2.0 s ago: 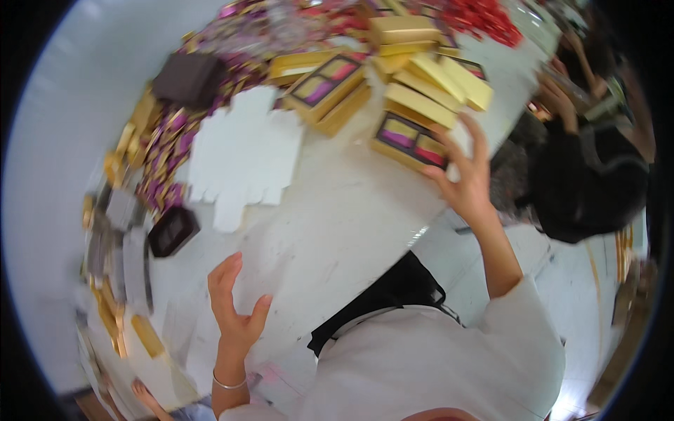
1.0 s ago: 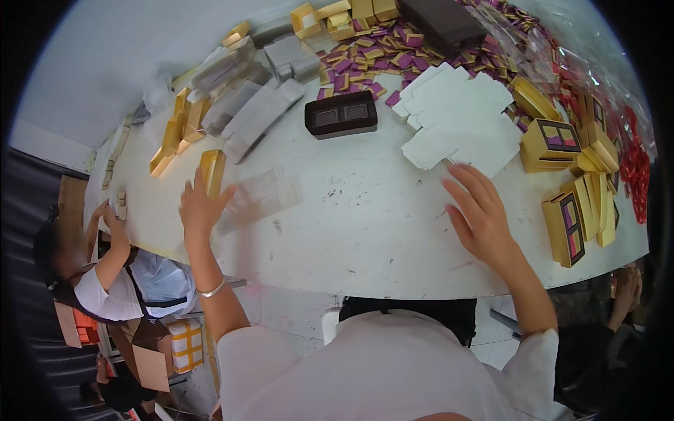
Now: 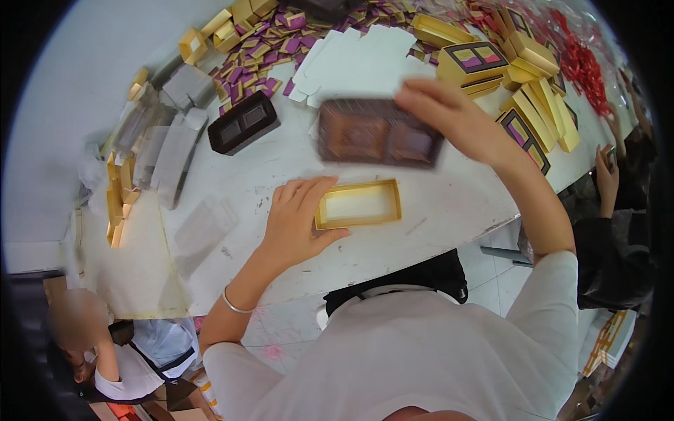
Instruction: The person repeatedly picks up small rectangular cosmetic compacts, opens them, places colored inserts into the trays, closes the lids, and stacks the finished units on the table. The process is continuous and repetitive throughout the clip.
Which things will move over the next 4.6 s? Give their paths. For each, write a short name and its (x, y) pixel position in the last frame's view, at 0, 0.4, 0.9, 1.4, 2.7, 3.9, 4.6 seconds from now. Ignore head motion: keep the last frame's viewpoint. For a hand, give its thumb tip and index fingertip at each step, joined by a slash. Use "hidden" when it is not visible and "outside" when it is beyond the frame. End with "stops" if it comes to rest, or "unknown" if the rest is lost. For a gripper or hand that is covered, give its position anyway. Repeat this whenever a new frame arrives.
gold box base: (358, 204) (423, 182) (413, 177) (412, 182) (413, 177) (400, 179) (410, 178)
dark brown two-slot tray: (379, 134) (426, 177) (415, 173) (413, 177) (417, 173) (400, 177) (410, 177)
purple and gold square packet: hidden hidden hidden hidden (313, 31) (392, 177) (393, 179)
left hand: (346, 237)/(335, 180) (396, 207)/(406, 147) (396, 201)/(399, 151) (393, 202)/(401, 154) (403, 202)/(406, 151) (397, 203)/(397, 139) (390, 209)/(393, 149)
right hand: (383, 110)/(398, 119) (428, 163)/(450, 166) (426, 165)/(428, 148) (456, 185)/(438, 166) (313, 26)/(309, 27) (405, 182)/(405, 179) (450, 36)/(463, 35)

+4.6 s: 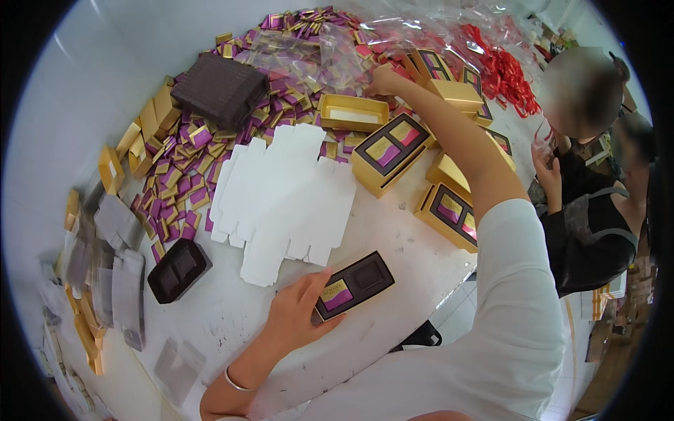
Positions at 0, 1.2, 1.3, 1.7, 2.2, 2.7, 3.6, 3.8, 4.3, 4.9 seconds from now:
gold box base: (353, 288) (347, 280) (346, 281) (343, 279) (464, 202) (469, 209) stops
dark brown two-slot tray: (353, 285) (347, 277) (346, 277) (343, 275) (467, 197) (473, 205) stops
purple and gold square packet: (336, 295) (338, 289) (338, 290) (334, 287) (456, 188) (462, 197) stops
pink and gold square packet: hidden (363, 277) (363, 278) (357, 270) (480, 207) (487, 216) stops
gold box base: hidden hidden hidden (161, 375) (161, 375) (161, 375) (152, 365) (145, 372) (325, 320) (360, 301)
dark brown two-slot tray: (179, 270) (179, 270) (179, 270) (179, 270) (179, 270) (179, 270) (174, 255) (168, 258) (369, 312) (372, 291)
left hand: (342, 315)/(329, 267) (340, 304)/(338, 271) (341, 305)/(338, 271) (336, 305)/(333, 270) (339, 310)/(329, 273) (191, 283)/(159, 256) (169, 382)/(138, 372) (164, 384)/(131, 375) (333, 332)/(312, 289) (358, 312)/(346, 269)
right hand: (367, 97)/(381, 91) (372, 289)/(362, 276) (373, 288)/(365, 276) (362, 283)/(367, 272) (469, 226)/(488, 206) (419, 276)/(426, 259) (200, 255)/(198, 254) (183, 255)/(186, 252) (372, 280)/(376, 254) (374, 260)/(395, 254)

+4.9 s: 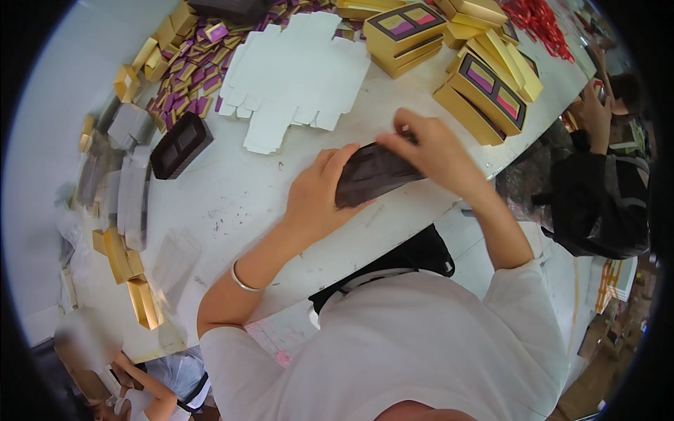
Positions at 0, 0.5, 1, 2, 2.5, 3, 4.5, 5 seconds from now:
gold box base: (369, 187) (372, 172) (380, 177) (380, 176) (388, 171) (360, 193) (349, 183) (362, 178)
dark brown two-slot tray: (381, 171) (403, 154) (383, 171) (377, 169) (379, 170) (357, 189) (354, 180) (368, 173)
left hand: (366, 201)/(354, 145) (365, 202)/(351, 141) (361, 204)/(358, 152) (364, 203)/(359, 149) (377, 203)/(368, 148) (367, 204)/(360, 165) (354, 203)/(337, 147) (348, 209)/(336, 152)
right hand: (385, 136)/(408, 135) (399, 127)/(422, 124) (427, 164)/(403, 134) (424, 180)/(411, 166) (371, 144)/(359, 110) (212, 101)/(211, 100) (350, 185)/(354, 172) (471, 68)/(471, 49)

